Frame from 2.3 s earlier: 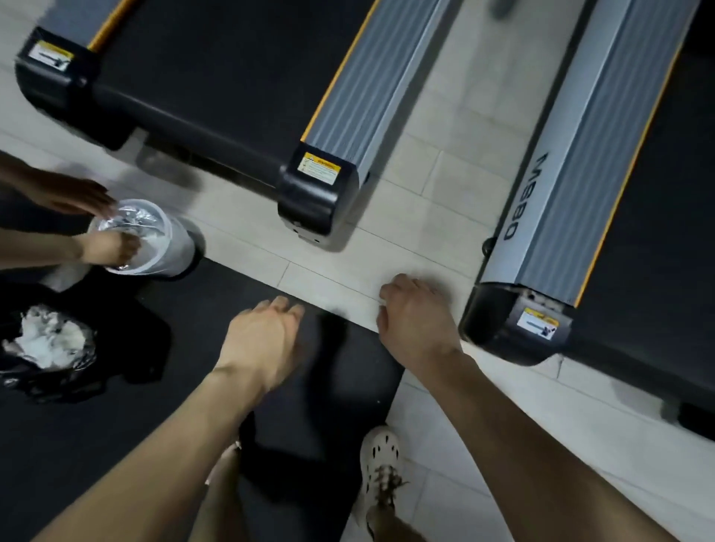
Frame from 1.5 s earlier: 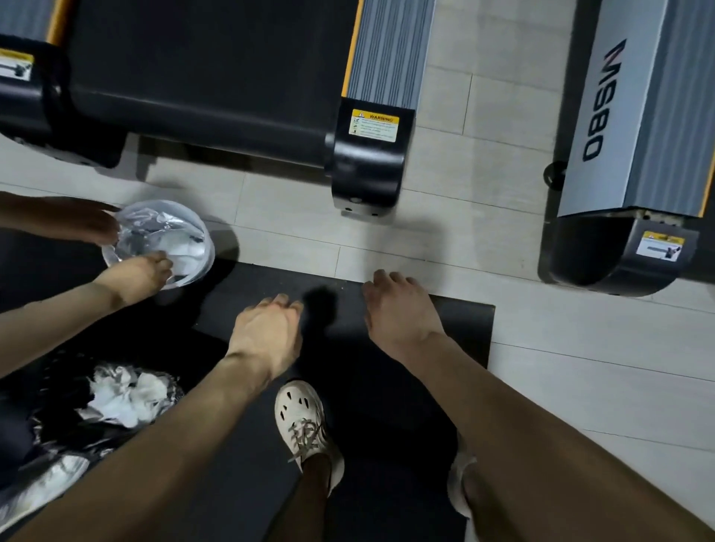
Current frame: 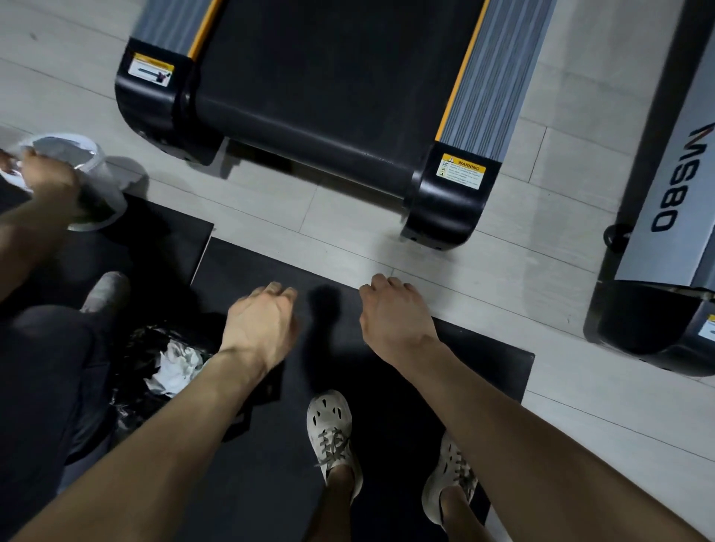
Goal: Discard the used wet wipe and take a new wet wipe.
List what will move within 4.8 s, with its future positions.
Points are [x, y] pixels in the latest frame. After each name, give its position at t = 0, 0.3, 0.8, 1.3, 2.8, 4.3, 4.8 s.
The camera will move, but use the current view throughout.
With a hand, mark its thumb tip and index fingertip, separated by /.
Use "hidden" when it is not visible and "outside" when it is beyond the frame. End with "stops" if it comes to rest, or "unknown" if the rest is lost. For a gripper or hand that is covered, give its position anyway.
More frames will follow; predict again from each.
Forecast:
white wipe tub with foil liner: [76, 179] [76, 179] [76, 179] [76, 179] [76, 179] [76, 179] [181, 229]
left hand: [288, 314]/[290, 299] [249, 312]/[252, 292] [181, 322]/[179, 313] [126, 324]/[125, 320] [93, 309]/[92, 300] [155, 268]/[156, 254] [215, 279]/[204, 252]
right hand: [366, 305]/[368, 297] [329, 294]/[332, 285] [271, 289]/[275, 281] [241, 304]/[233, 292] [228, 278]/[217, 269] [237, 248]/[236, 243] [262, 259]/[256, 247]

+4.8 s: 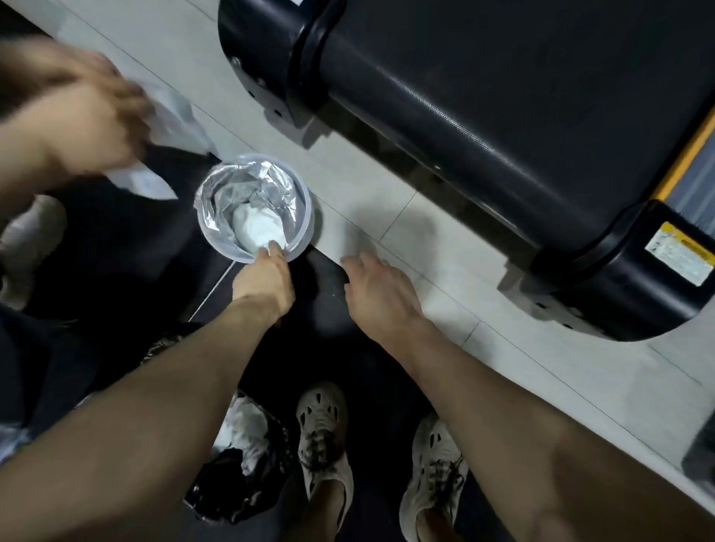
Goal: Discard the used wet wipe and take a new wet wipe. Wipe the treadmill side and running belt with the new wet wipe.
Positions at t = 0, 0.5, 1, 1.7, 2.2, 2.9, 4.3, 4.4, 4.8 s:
white wipe tub with foil liner: [255, 209] [330, 271] [340, 287] [334, 285] [340, 289] stops
white wet wipe: hidden hidden hidden hidden [345, 299] [335, 332] hidden hidden hidden
left hand: [277, 284]/[271, 244] [318, 338]/[342, 317] [314, 330]/[331, 317] [346, 288]/[336, 289] [331, 296]/[326, 288] [317, 339]/[309, 332] unknown
right hand: [353, 283]/[349, 264] [351, 298]/[379, 268] [392, 303]/[395, 295] [385, 291]/[395, 292] [380, 294]/[392, 286] [370, 348]/[364, 323] unknown

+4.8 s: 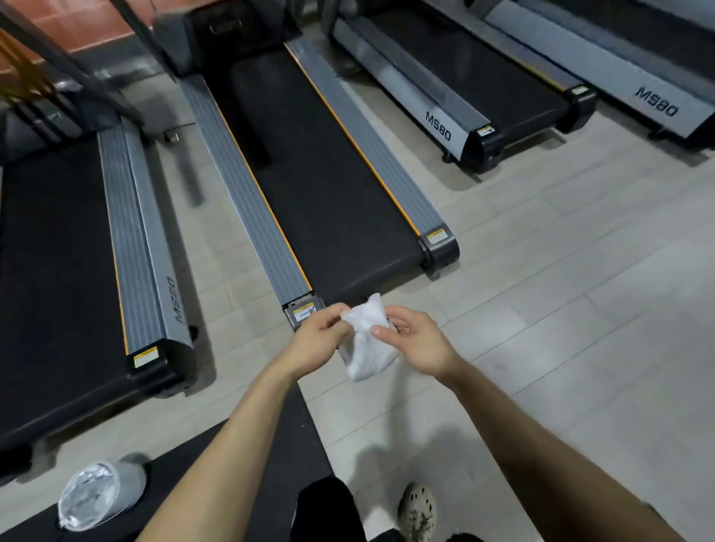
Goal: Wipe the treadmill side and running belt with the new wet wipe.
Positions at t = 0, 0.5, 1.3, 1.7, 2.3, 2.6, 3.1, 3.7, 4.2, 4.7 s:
white wet wipe: [368, 338] [438, 202] [476, 83] [448, 68] [408, 95] [417, 116] [425, 165] [411, 191] [393, 183] [405, 199]
left hand: [349, 330]/[352, 335] [424, 188]/[415, 195] [460, 82]/[455, 85] [445, 62]/[443, 66] [405, 104]/[407, 98] [431, 136]/[428, 135] [439, 185]/[438, 187] [422, 203]/[423, 206] [445, 213]/[442, 219] [440, 208]/[438, 211]
right hand: [373, 328]/[371, 317] [451, 189]/[466, 204] [482, 78]/[484, 73] [445, 69]/[442, 70] [408, 92]/[405, 91] [404, 102]/[405, 100] [408, 152]/[413, 153] [400, 182]/[400, 186] [389, 181]/[391, 183] [418, 194]/[407, 205]

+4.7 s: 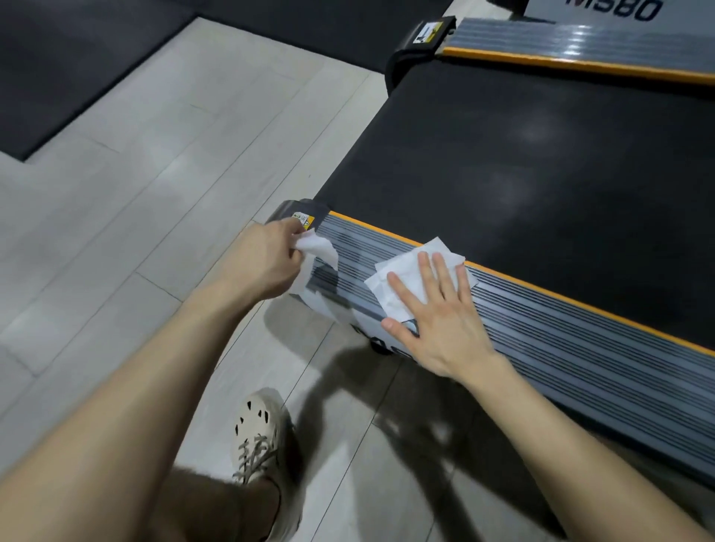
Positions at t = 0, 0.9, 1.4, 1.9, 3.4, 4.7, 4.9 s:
white wet wipe: [413, 277] [373, 261] [438, 292] [331, 257] [680, 400] [603, 335] [600, 344]
white wet wipe: [313, 255] [245, 334] [279, 304] [247, 308] [408, 269] [518, 330] [507, 323]
left hand: [290, 245]/[296, 242] [234, 316]/[253, 319] [270, 271]/[228, 299] [243, 284]/[265, 280] [387, 292]/[394, 262] [528, 434]/[501, 318] [504, 429]/[498, 317]
right hand: [389, 319]/[398, 274] [350, 297]/[356, 259] [410, 335]/[418, 287] [317, 281]/[313, 253] [640, 398]/[682, 364] [562, 345]/[568, 307] [572, 354]/[587, 311]

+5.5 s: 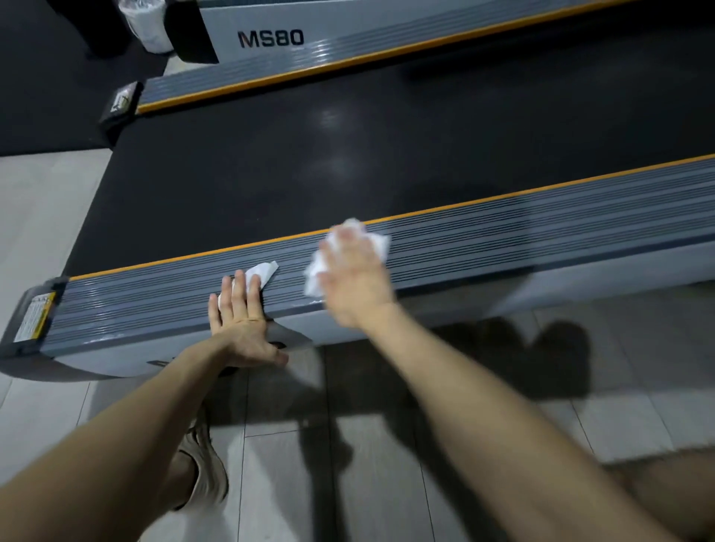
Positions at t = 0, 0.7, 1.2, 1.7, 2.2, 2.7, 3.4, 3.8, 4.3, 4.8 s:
white wet wipe: [347, 255] [417, 250] [640, 215] [631, 192] [519, 210] [576, 216] [599, 198] [545, 215] outside outside
white wet wipe: [258, 276] [258, 274] [453, 244] [487, 236] [481, 235] [485, 237] [487, 238] [485, 235] [652, 204] [646, 200]
left hand: [290, 361]/[249, 275] [292, 356]/[248, 275] [466, 323]/[447, 230] [510, 284]/[472, 207] [504, 287]/[470, 210] [507, 266]/[471, 208] [506, 268]/[475, 208] [507, 264]/[473, 208] [676, 202]/[622, 172] [660, 205]/[618, 172]
right hand: [329, 277]/[329, 258] [394, 273]/[398, 249] [611, 217]/[615, 192] [611, 197]/[626, 168] [505, 223]/[502, 192] [564, 226]/[560, 197] [584, 212]/[580, 178] [534, 229]/[523, 194] outside outside

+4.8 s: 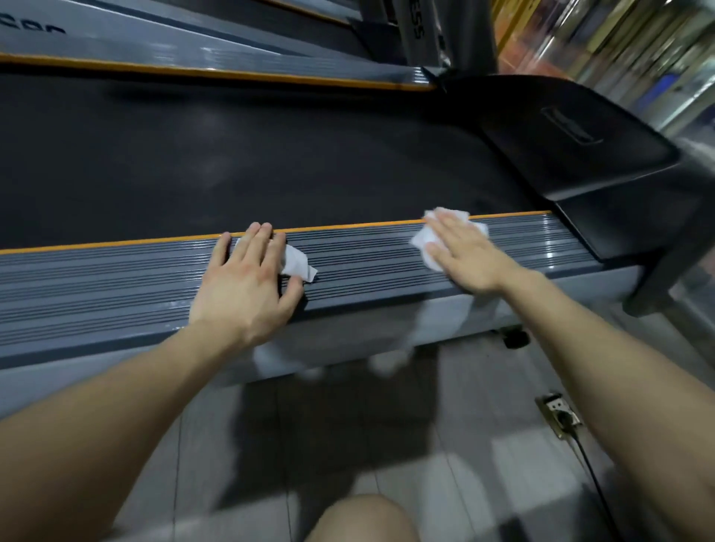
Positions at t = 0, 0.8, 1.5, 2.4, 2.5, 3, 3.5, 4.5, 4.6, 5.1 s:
white wet wipe: [447, 236] [473, 241] [422, 255] [545, 230] [524, 231] [552, 237] [472, 260] [458, 284] [460, 280] [492, 292]
white wet wipe: [295, 263] [384, 248] [382, 249] [386, 250] [388, 251] [400, 262] [401, 262] [402, 267] [405, 272] [483, 272]
left hand: [296, 270]/[276, 230] [395, 261]/[365, 225] [387, 256]/[364, 223] [392, 257]/[367, 223] [392, 258]/[367, 224] [403, 265]/[389, 231] [407, 266]/[391, 233] [405, 269]/[395, 236] [406, 271]/[403, 240] [488, 271]/[491, 246]
right hand: [424, 242]/[430, 216] [459, 249]/[461, 221] [408, 265]/[400, 237] [530, 225]/[542, 215] [504, 224]/[509, 220] [537, 235]/[544, 222] [466, 266]/[460, 241] [441, 291]/[453, 260] [437, 287]/[453, 258] [493, 291]/[520, 294]

